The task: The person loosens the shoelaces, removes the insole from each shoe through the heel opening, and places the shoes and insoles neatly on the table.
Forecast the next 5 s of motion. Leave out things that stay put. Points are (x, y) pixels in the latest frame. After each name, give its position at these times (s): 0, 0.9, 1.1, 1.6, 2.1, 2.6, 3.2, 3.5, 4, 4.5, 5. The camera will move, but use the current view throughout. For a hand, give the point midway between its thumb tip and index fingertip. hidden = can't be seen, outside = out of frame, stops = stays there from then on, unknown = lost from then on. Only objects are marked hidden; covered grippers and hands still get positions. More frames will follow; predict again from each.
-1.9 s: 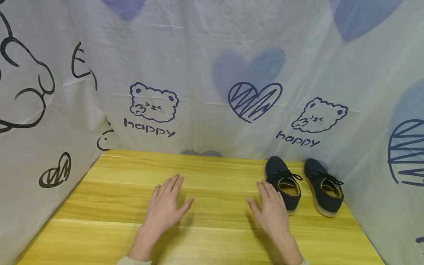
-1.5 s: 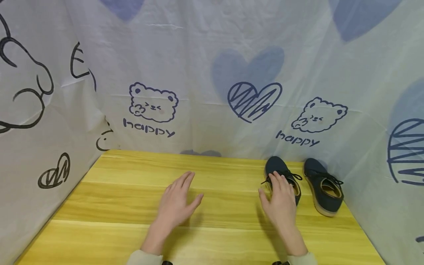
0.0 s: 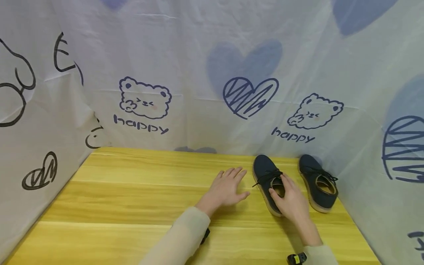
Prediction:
dark navy lace-up shoe: (270, 183) (252, 196) (245, 197) (230, 202) (212, 204) (200, 206) stops
left hand: (245, 178) (245, 179) (242, 183) (224, 190) (206, 193) (195, 196) stops
right hand: (271, 179) (255, 190) (252, 191) (238, 195) (219, 196) (206, 195) (203, 185) (204, 186) (201, 185) (198, 189) (200, 191)

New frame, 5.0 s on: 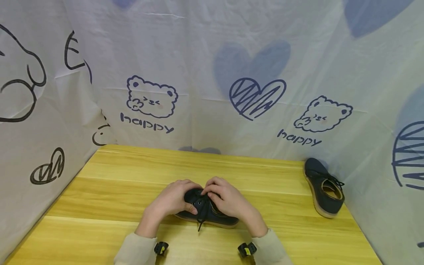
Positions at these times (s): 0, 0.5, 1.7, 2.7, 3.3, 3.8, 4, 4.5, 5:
right hand: (204, 191) (205, 191) (205, 191) (206, 190) (208, 187) (209, 186) (209, 186) stops

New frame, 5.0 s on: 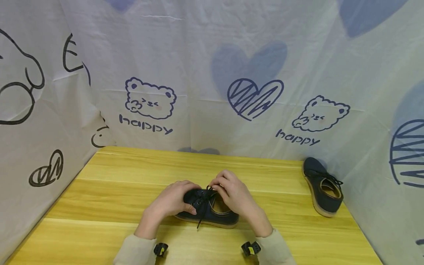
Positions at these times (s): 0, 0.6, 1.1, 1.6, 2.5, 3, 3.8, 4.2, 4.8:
right hand: (211, 184) (212, 182) (214, 180) (216, 178) (220, 175) (222, 173) (227, 171) (230, 170) (232, 169)

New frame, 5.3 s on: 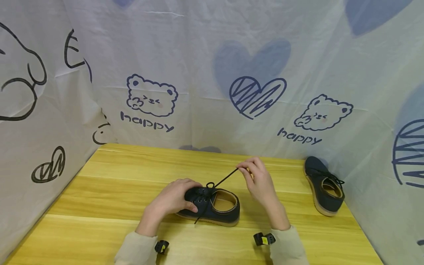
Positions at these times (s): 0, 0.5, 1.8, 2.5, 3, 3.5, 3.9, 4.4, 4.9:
right hand: (236, 166) (239, 165) (255, 170) (250, 181) (247, 184) (237, 173) (221, 176) (207, 187) (206, 189)

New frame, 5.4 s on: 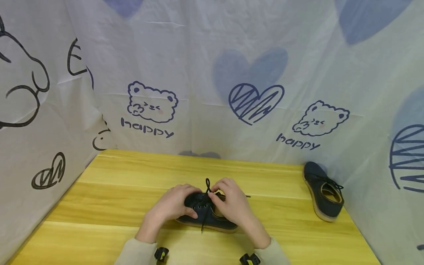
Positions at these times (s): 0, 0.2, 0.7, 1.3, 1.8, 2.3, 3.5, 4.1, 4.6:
right hand: (209, 191) (211, 188) (219, 195) (233, 211) (239, 224) (238, 230) (224, 194) (207, 195) (205, 196)

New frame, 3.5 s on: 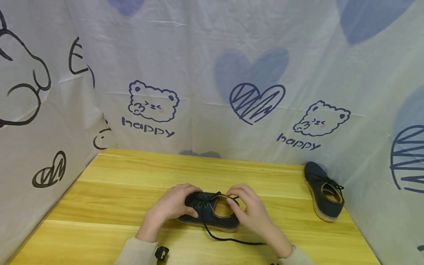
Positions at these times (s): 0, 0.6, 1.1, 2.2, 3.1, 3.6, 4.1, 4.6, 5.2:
right hand: (225, 194) (207, 194) (205, 196) (207, 196) (209, 190) (205, 193) (204, 197) (205, 195) (210, 190)

